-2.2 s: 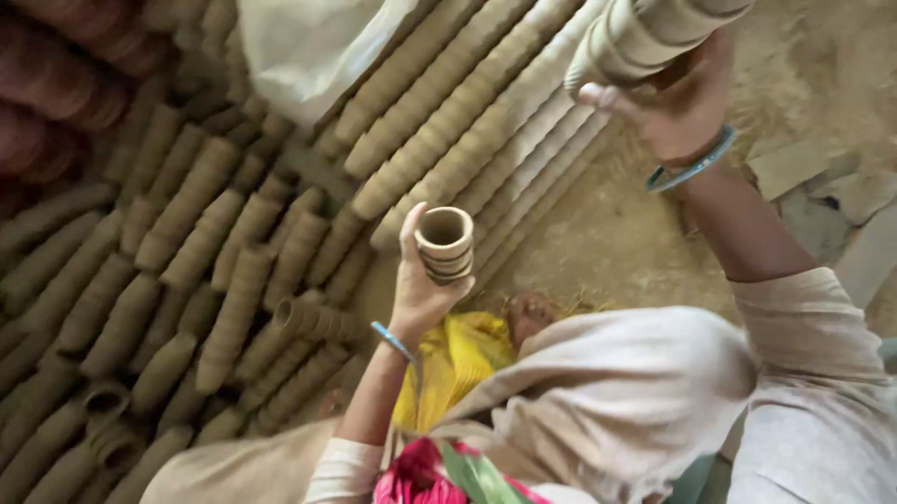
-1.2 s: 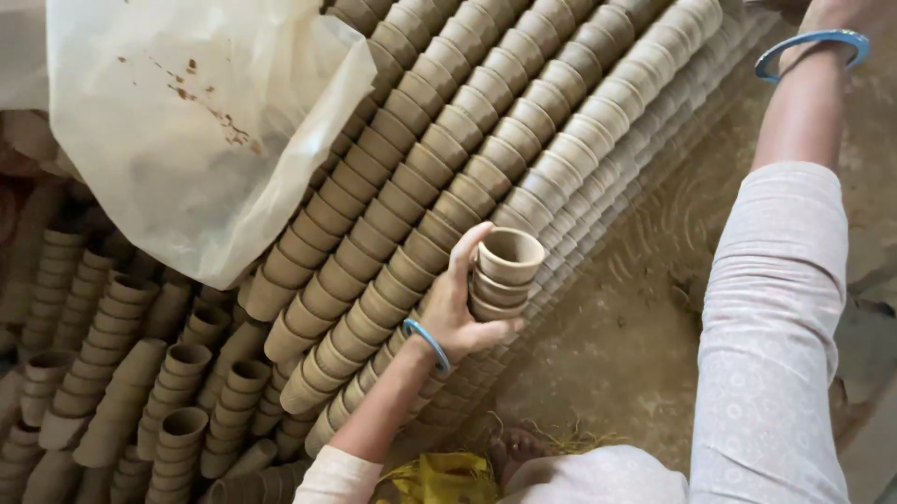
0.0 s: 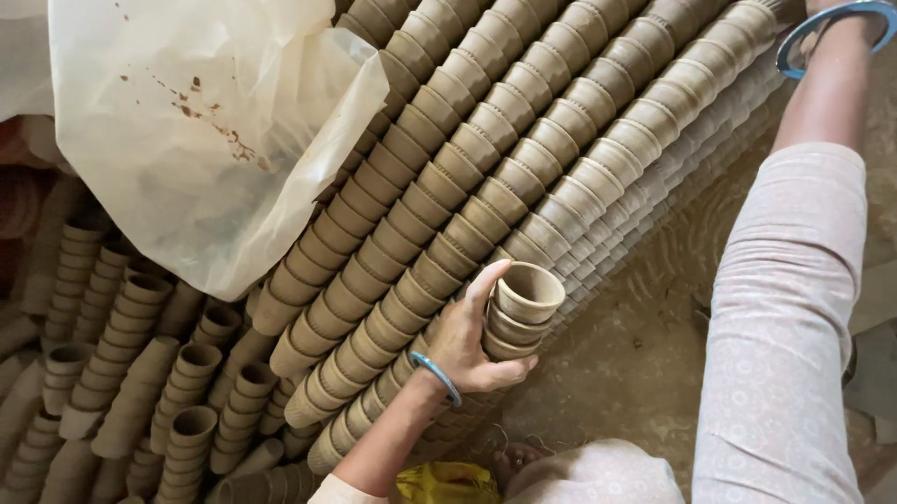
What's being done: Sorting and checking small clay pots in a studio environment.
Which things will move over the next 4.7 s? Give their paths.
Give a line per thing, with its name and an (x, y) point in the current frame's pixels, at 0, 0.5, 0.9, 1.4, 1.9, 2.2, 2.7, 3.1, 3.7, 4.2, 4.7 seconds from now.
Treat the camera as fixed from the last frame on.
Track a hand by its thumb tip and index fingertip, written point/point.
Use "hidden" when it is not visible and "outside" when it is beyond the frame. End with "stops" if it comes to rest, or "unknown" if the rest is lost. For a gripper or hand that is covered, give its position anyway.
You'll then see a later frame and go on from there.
short stack of clay cups: (521, 309) (522, 298) (521, 310) (504, 312) (515, 315) (519, 301) (530, 302) (531, 280) (536, 284) (524, 299) outside
small dark nested clay cups: (715, 314) (715, 314) (708, 296) (656, 340) (578, 445) stops
broken clay shards: hidden hidden hidden hidden hidden (673, 348) (673, 348) (620, 398) (604, 405) stops
left hand: (529, 362)/(500, 259) (532, 345)/(496, 245) (530, 353)/(504, 260) (513, 347)/(488, 257) (523, 351)/(502, 260) (524, 342)/(506, 248) (529, 339)/(518, 247) (535, 320)/(517, 226) (540, 327)/(524, 231) (530, 338)/(511, 247) outside/(470, 463)

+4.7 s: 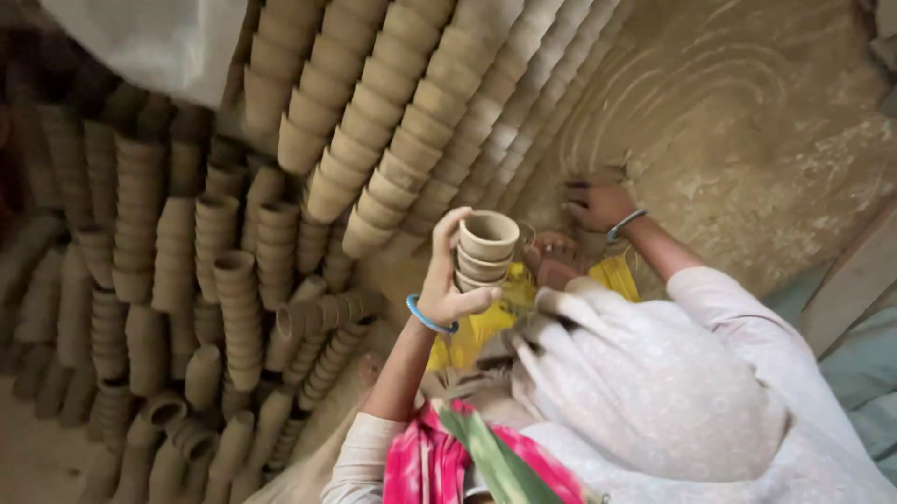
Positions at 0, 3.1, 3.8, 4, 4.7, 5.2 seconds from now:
short stack of clay cups: (484, 251) (141, 248) (224, 227) (215, 235) (245, 269) (440, 190)
small dark nested clay cups: (568, 204) (568, 204) (514, 126) (518, 160) (533, 185) (533, 185)
left hand: (497, 293)/(466, 210) (245, 274)/(211, 226) (292, 268)/(264, 227) (291, 270)/(264, 231) (332, 262)/(321, 240) (29, 383)/(13, 344)
right hand: (565, 210)/(562, 197) (606, 21)/(618, 2) (520, 140)/(535, 126) (527, 172)/(535, 165) (331, 294)/(329, 218) (463, 188)/(513, 162)

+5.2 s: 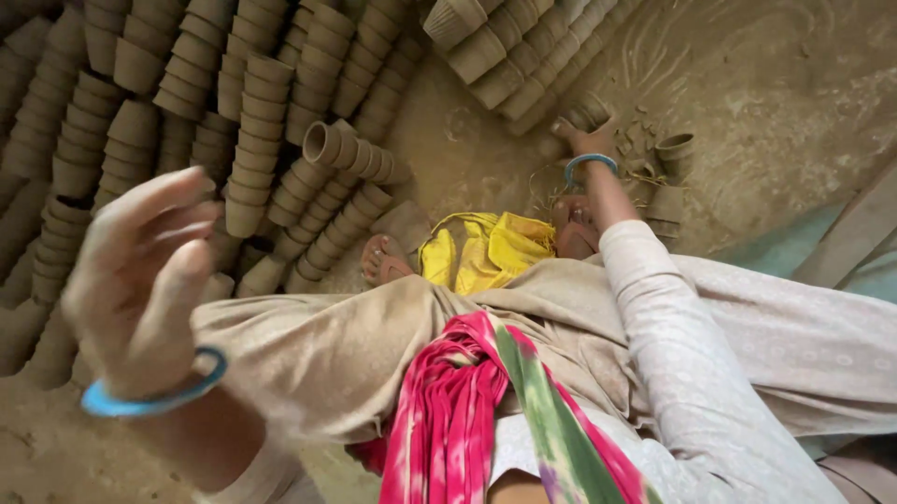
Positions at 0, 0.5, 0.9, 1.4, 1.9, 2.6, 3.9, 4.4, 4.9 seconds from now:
short stack of clay cups: (580, 120) (567, 113) (550, 96) stops
left hand: (194, 238)/(168, 177) (219, 221)/(194, 174) (254, 218)/(228, 170) (261, 215)/(241, 172) (265, 218)/(245, 175) (278, 224)/(257, 184) (280, 212)/(257, 184) (297, 211)/(278, 188) (435, 163)/(419, 150)
right hand: (553, 125)/(602, 113) (543, 122)/(598, 109) (577, 118)/(609, 108) (624, 141)/(633, 138) (621, 133)/(632, 128) (582, 143)/(586, 124) (640, 103)/(650, 106) (559, 67)/(565, 76) (489, 113)/(490, 116)

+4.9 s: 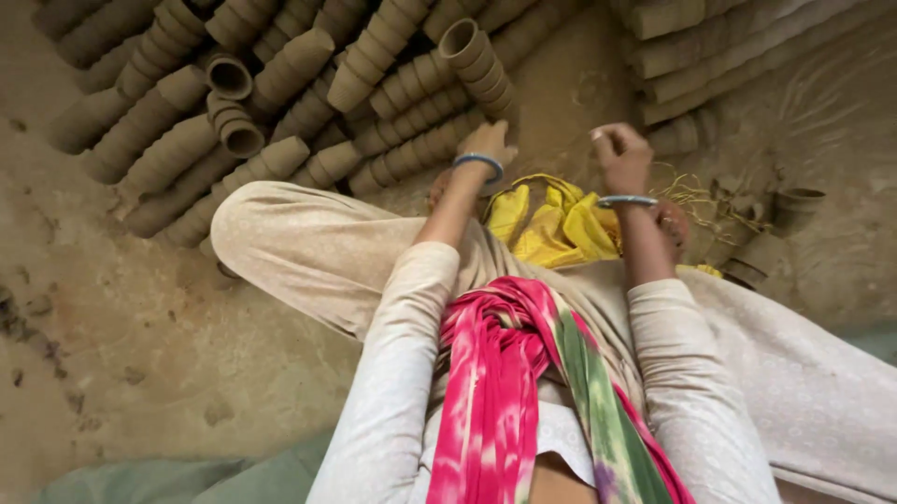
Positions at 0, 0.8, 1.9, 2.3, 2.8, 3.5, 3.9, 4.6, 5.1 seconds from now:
square sandpaper piece: hidden hidden (599, 145) (592, 141) (608, 147) (574, 196) (565, 206) (660, 163) (644, 156)
single ribbed clay cup: (461, 42) (461, 42) (442, 57) (498, 84) (520, 117) (559, 175) (566, 190) (555, 177) (569, 217)
left hand: (515, 150)/(505, 131) (519, 166)/(516, 167) (473, 68)/(459, 60) (526, 106)/(510, 99) (503, 93)/(538, 78) (582, 140)/(584, 144) (581, 168)/(589, 165) (560, 148)/(571, 140) (598, 180)/(604, 194)
right hand: (598, 132)/(596, 135) (567, 130)/(564, 130) (571, 153)/(613, 97) (563, 149)/(602, 93) (644, 102)/(652, 62) (593, 144)/(613, 97) (526, 208)/(555, 151) (758, 105)/(668, 62) (766, 115)/(647, 55)

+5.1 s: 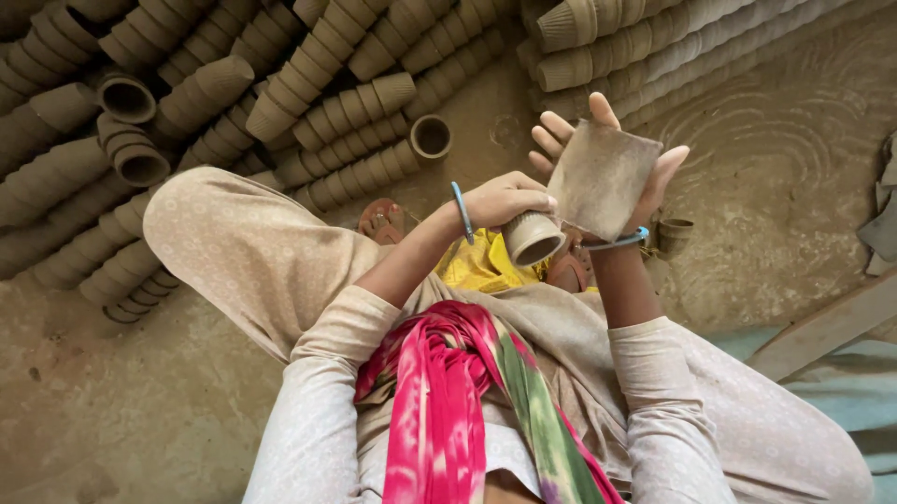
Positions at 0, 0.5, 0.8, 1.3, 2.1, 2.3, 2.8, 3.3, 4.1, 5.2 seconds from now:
square sandpaper piece: (603, 178) (587, 149) (581, 165) (578, 144) (518, 229) (526, 225) (537, 228) (529, 215) (543, 221) (546, 201)
single ribbed clay cup: (531, 235) (522, 215) (521, 216) (508, 176) (498, 213) (493, 215) (489, 218) (491, 210) (519, 221) (537, 196)
left hand: (552, 204)/(555, 218) (535, 178)/(552, 177) (527, 180)/(543, 170) (500, 147)/(511, 150) (514, 187)/(523, 206) (505, 203)/(512, 207) (498, 218)/(507, 209) (500, 195)/(499, 201) (525, 188)/(529, 203) (543, 173)/(550, 167)
right hand: (692, 149)/(595, 95) (628, 137)/(623, 126) (604, 162)/(614, 158) (598, 172)/(581, 144) (497, 242)/(517, 178) (485, 263)/(501, 194) (492, 257)/(498, 230) (520, 202)/(551, 147) (498, 236)/(512, 199) (567, 154)/(545, 137)

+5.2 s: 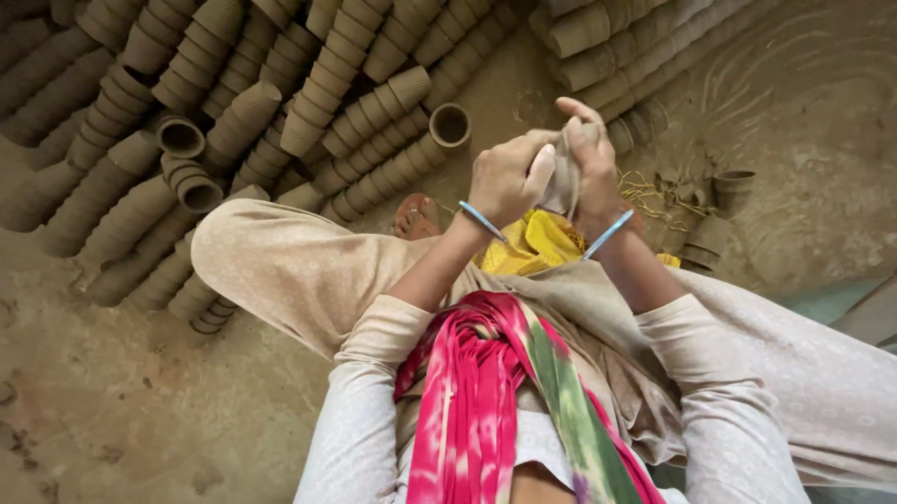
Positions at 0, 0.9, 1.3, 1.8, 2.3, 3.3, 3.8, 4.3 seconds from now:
square sandpaper piece: (563, 175) (578, 175) (572, 159) (547, 188) (547, 183) (548, 175) (583, 200) (668, 184)
single ribbed clay cup: (547, 175) (533, 176) (539, 190) (537, 185) (542, 196) (530, 171) (547, 204) (682, 163)
left hand: (548, 149)/(558, 140) (518, 142)/(533, 141) (532, 152)/(547, 167) (529, 155)/(534, 169) (529, 148)/(545, 167) (521, 139)/(524, 154) (527, 126)/(520, 127) (464, 138)/(432, 88)
right hand: (577, 121)/(554, 106) (565, 145)/(589, 74) (553, 131)/(564, 86) (504, 212)/(529, 139) (549, 139)/(537, 137) (523, 156)/(539, 104) (553, 196)/(529, 152) (668, 152)/(691, 146)

